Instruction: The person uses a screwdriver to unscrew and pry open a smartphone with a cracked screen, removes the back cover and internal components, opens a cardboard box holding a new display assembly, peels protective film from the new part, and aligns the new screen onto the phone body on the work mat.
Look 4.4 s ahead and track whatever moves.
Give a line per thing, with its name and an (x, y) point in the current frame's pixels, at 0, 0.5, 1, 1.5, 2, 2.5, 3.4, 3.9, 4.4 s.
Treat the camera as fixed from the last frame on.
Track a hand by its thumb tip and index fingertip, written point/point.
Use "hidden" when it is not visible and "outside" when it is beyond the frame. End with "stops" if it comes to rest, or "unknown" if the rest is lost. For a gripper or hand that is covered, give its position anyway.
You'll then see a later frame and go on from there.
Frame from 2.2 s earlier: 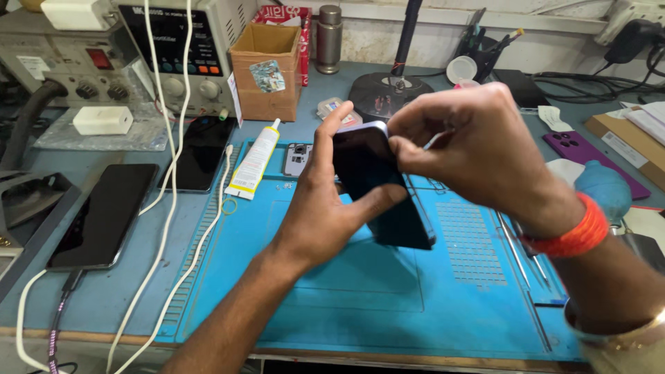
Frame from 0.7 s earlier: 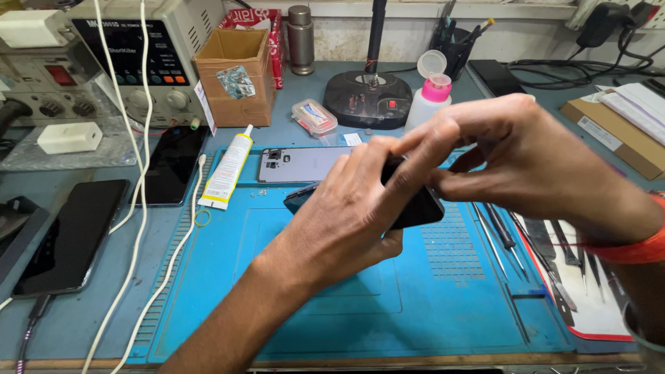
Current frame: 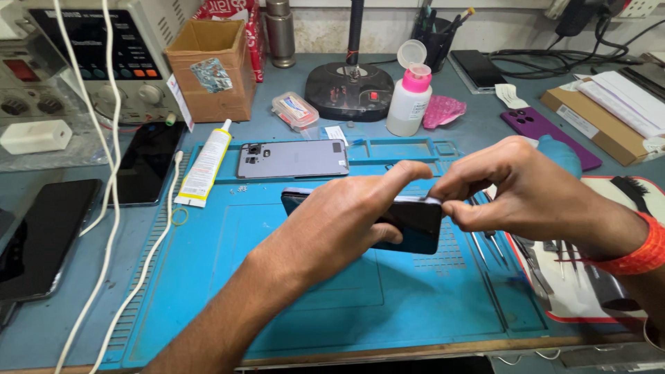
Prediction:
smartphone body with battery: (364, 220) (364, 229) (348, 149) (336, 177) (319, 186) (307, 178) (258, 157) (288, 168) (286, 170)
lavender phone midframe: (364, 201) (364, 213) (370, 147) (345, 176) (353, 171) (371, 135) (337, 152) hidden hidden
small orange flex cable: hidden hidden hidden hidden (309, 182) (295, 174) (242, 155) (273, 165) (269, 166)
left hand: (398, 242)/(419, 174) (389, 260)/(404, 212) (335, 104)/(348, 83) (322, 124)/(327, 99) (292, 116)/(322, 100) (265, 107)/(299, 93) (187, 95)/(235, 60) (231, 98)/(280, 76) (229, 102)/(282, 79)
right hand: (448, 213)/(434, 206) (446, 237)/(437, 235) (396, 133)/(380, 129) (348, 209)/(343, 173) (355, 204)/(352, 167) (405, 147)/(400, 127) (333, 122)/(327, 114) (299, 146)/(290, 131) (301, 145)/(294, 132)

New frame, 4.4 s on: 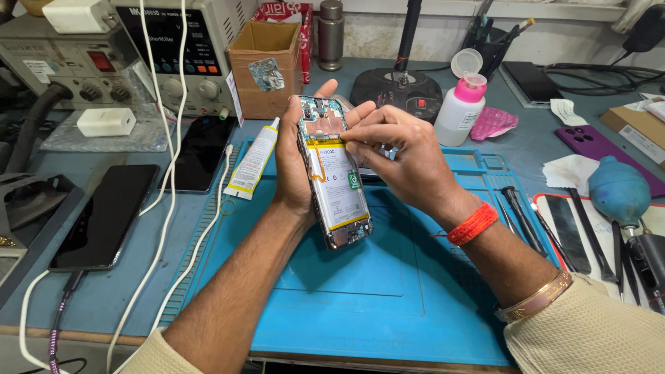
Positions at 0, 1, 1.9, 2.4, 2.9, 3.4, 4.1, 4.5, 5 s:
smartphone body with battery: (332, 171) (349, 186) (333, 177) (317, 166) (321, 161) (327, 169) (337, 177) (341, 182) (350, 191)
small orange flex cable: (317, 166) (335, 178) (365, 139) hidden hidden hidden hidden hidden hidden
left hand: (288, 101)/(337, 82) (320, 107)/(357, 99) (293, 105)/(320, 97) (263, 99)/(288, 88) (257, 96)/(298, 73) (269, 96)/(319, 69) (288, 101)/(339, 79) (298, 104)/(349, 87) (323, 111)/(365, 98)
right hand: (351, 148)/(345, 135) (341, 160)/(341, 148) (385, 114)/(391, 118) (381, 145)/(383, 139) (350, 161)/(354, 111) (333, 173)/(328, 126) (340, 170)/(324, 139) (350, 165)/(335, 147) (347, 159)/(348, 154)

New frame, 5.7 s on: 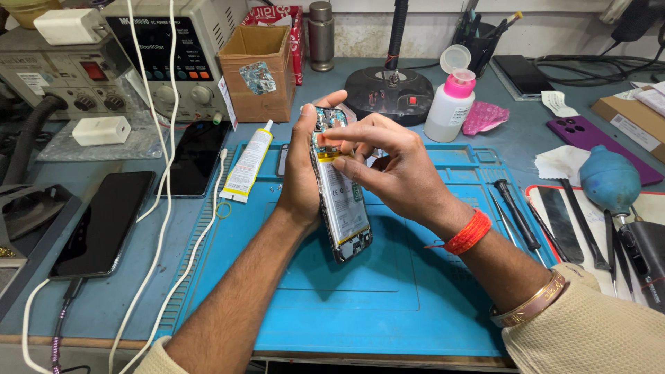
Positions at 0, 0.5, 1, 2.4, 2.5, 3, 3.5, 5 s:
smartphone body with battery: (341, 187) (337, 185) (329, 178) (362, 251) (371, 247) (411, 228) stops
flat brown cardboard box: (634, 123) (634, 123) (634, 123) (634, 123) (634, 123) outside outside (341, 152)
folded white papers: (650, 98) (650, 98) (650, 98) (650, 98) (650, 98) (650, 98) outside outside
left hand: (303, 107)/(345, 94) (293, 110)/(333, 94) (270, 114)/(308, 95) (360, 149)/(356, 130) (374, 172)/(374, 153) (395, 193)/(392, 174) (392, 192)/(390, 175) (318, 137)/(391, 133)
right hand: (337, 168)/(324, 137) (336, 170)/(326, 154) (327, 177)/(315, 155) (383, 288)/(363, 223) (422, 272)/(405, 215) (648, 146)/outside outside (281, 327)/(246, 299)

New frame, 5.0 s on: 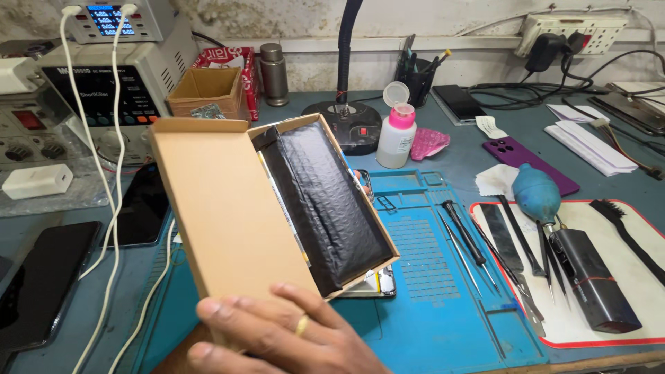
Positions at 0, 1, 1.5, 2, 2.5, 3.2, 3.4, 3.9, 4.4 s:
flat brown cardboard box: (286, 213) (356, 239) (316, 274) (330, 289) (344, 351) stops
black padded pouch: (322, 203) (375, 227) (367, 264) (372, 269) (357, 251) (352, 241) (355, 237) (362, 228) (370, 226)
new display assembly: hidden hidden hidden hidden (362, 253) (337, 257) (326, 255) (325, 238) (328, 242)
left hand: (275, 180)/(345, 171) (331, 188)/(350, 166) (336, 211)/(323, 131) (341, 246)/(328, 197) (335, 242)/(341, 237) (340, 244)/(325, 240) (342, 239)/(333, 232) (326, 234)/(315, 234) (331, 244)/(318, 242)
right hand: outside/(208, 355) (339, 253)/(364, 248) (338, 269)/(359, 266) (347, 263)/(363, 263) (378, 237)/(389, 250) (402, 215)/(398, 200) (406, 211)/(398, 218) (411, 207)/(405, 215) (429, 189)/(423, 183)

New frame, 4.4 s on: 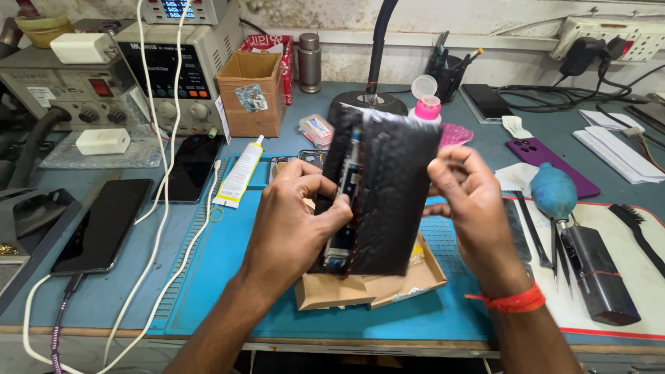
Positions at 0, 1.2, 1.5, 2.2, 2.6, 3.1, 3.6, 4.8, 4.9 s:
flat brown cardboard box: (366, 265) (366, 265) (366, 265) (366, 265) (366, 265) (366, 265) (366, 265) (379, 248) (385, 246)
black padded pouch: (382, 192) (392, 198) (392, 207) (405, 201) (428, 177) (427, 254) (406, 281) (420, 248) (411, 258)
new display assembly: (346, 203) (361, 205) (357, 212) (351, 196) (299, 153) (260, 183) (238, 261) (242, 277) (242, 277)
left hand: (348, 202)/(337, 201) (364, 190)/(361, 183) (370, 170)/(361, 142) (322, 140)/(327, 136) (241, 115)/(247, 117) (242, 126)/(249, 124) (231, 203)/(248, 193) (341, 258)/(318, 211) (336, 243)/(317, 198)
right hand: (437, 166)/(432, 161) (450, 147)/(436, 157) (439, 152)/(432, 158) (448, 152)/(439, 163) (496, 140)/(483, 150) (503, 205)/(504, 208) (464, 238)/(465, 224) (464, 285)/(443, 255) (433, 301)/(414, 271)

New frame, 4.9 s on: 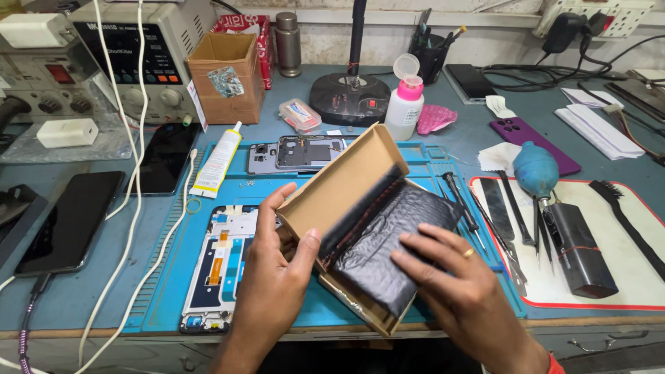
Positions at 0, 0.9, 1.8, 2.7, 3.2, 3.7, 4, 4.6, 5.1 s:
flat brown cardboard box: (359, 229) (399, 245) (434, 272) (603, 220) (572, 185) stops
black padded pouch: (393, 241) (406, 260) hidden hidden hidden hidden hidden hidden hidden
new display assembly: (221, 269) (221, 269) (221, 269) (221, 269) (221, 269) (238, 262) (234, 250) (319, 137) (322, 140)
left hand: (315, 228)/(294, 183) (374, 278)/(367, 215) (382, 360)/(401, 271) outside/(400, 307) (330, 321)/(303, 241) (268, 260)/(229, 192) (259, 242)/(203, 165) (341, 139)/(282, 62) (347, 144)/(282, 75)
right hand: (416, 282)/(395, 253) (407, 283)/(396, 258) (498, 336)/(456, 223) (594, 229)/(593, 231) (565, 236)/(590, 211) (350, 265)/(334, 207) (351, 259)/(330, 214) (364, 241)/(340, 179) (322, 196)/(320, 142)

